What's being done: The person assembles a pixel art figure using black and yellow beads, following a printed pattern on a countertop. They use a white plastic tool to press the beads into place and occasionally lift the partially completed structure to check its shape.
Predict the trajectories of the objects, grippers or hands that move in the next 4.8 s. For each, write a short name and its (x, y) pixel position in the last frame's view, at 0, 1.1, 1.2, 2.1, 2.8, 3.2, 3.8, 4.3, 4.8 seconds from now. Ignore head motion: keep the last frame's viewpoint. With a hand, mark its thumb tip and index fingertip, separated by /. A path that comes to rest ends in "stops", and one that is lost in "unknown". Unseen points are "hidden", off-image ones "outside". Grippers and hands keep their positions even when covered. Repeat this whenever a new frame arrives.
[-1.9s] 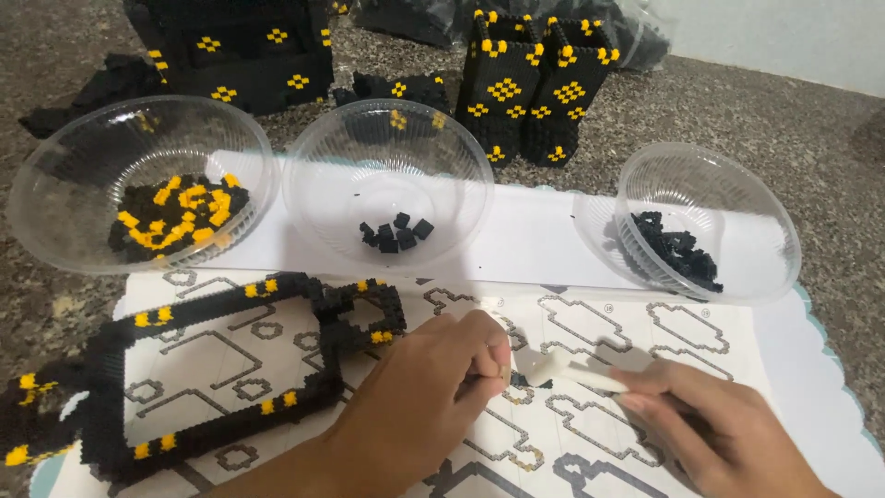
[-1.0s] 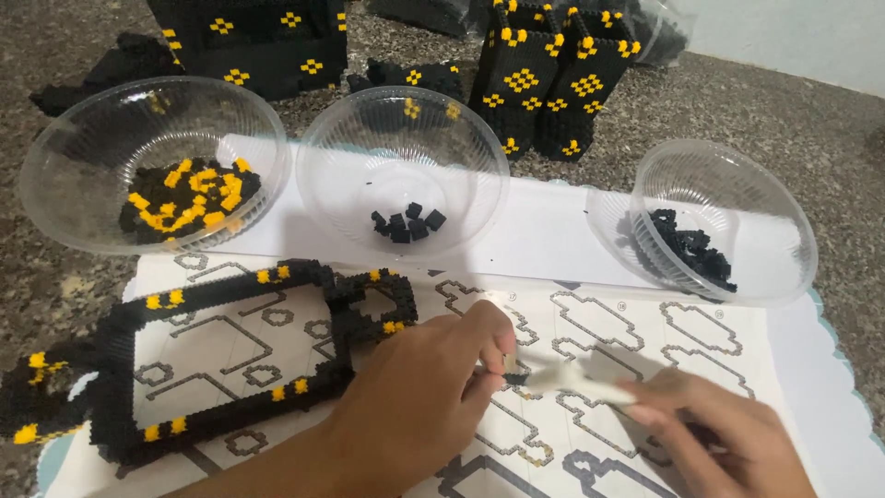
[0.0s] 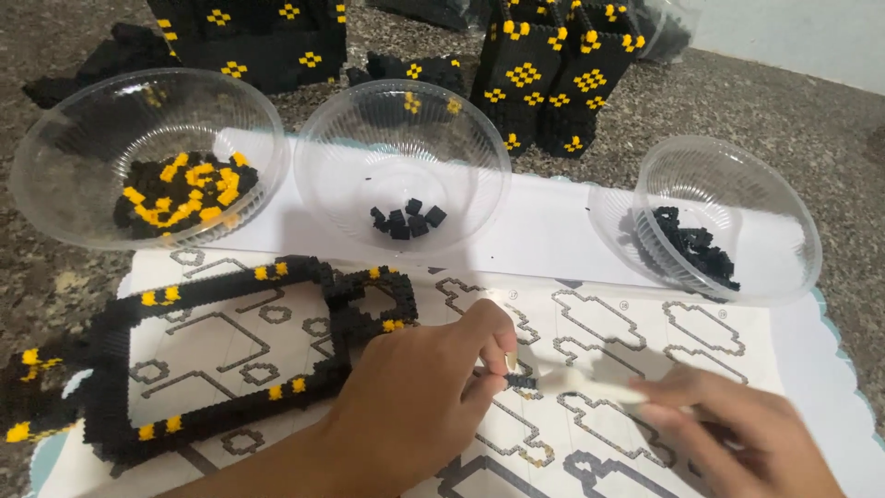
white plastic mini hammer: (611, 393) (615, 357) (612, 361) (586, 389) stops
long black bead strip: (530, 383) (544, 390) (547, 394) (598, 413) (606, 416) (601, 429) (609, 456) (573, 422) (570, 412)
left hand: (488, 380)/(497, 358) (485, 384)/(506, 361) (489, 387)/(507, 365) (529, 409)/(530, 398) (554, 408)/(559, 385) (590, 437)/(590, 396) (581, 454)/(596, 428) (540, 415)/(563, 409) (544, 404)/(555, 408)
right hand: (653, 410)/(633, 404) (663, 380)/(637, 379) (657, 388)/(629, 372) (644, 446)/(643, 409) (654, 446)/(643, 410) (648, 462)/(631, 418) (742, 331)/(733, 318) (749, 249)/(701, 232) (739, 228)/(733, 216)

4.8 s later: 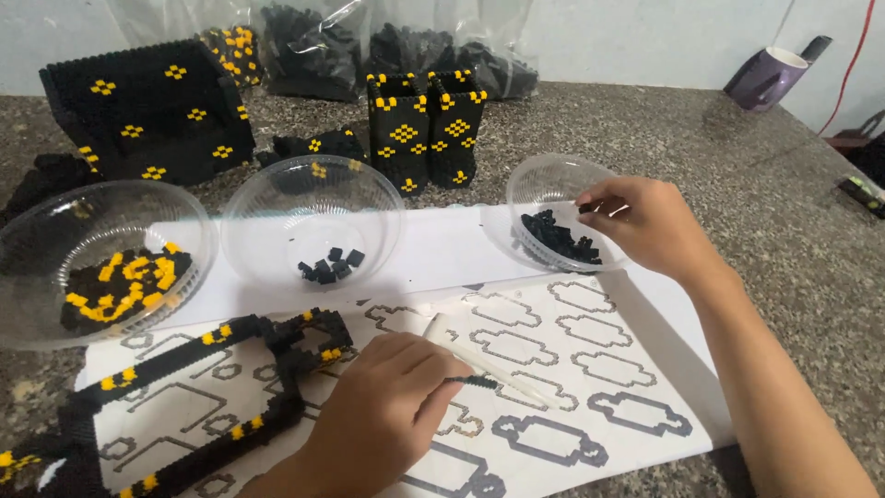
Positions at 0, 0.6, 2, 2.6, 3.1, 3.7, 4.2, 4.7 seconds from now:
long black bead strip: (474, 380) (479, 382) (463, 376) (459, 376) (452, 372) (460, 371) (464, 375) (467, 377)
small black bead piece: (588, 208) (591, 207) (496, 386) (495, 379) (491, 385) stops
left hand: (455, 380)/(462, 380) (454, 384)/(469, 377) (463, 378)/(468, 363) (453, 389)/(473, 359) (440, 380)/(459, 346) (458, 375)/(472, 357) (462, 373)/(477, 352) (462, 379)/(479, 350)
right hand: (583, 218)/(579, 210) (597, 224)/(576, 202) (504, 392)/(496, 378) (503, 389)/(490, 377) (503, 397)/(490, 382) (502, 397)/(491, 378) stops

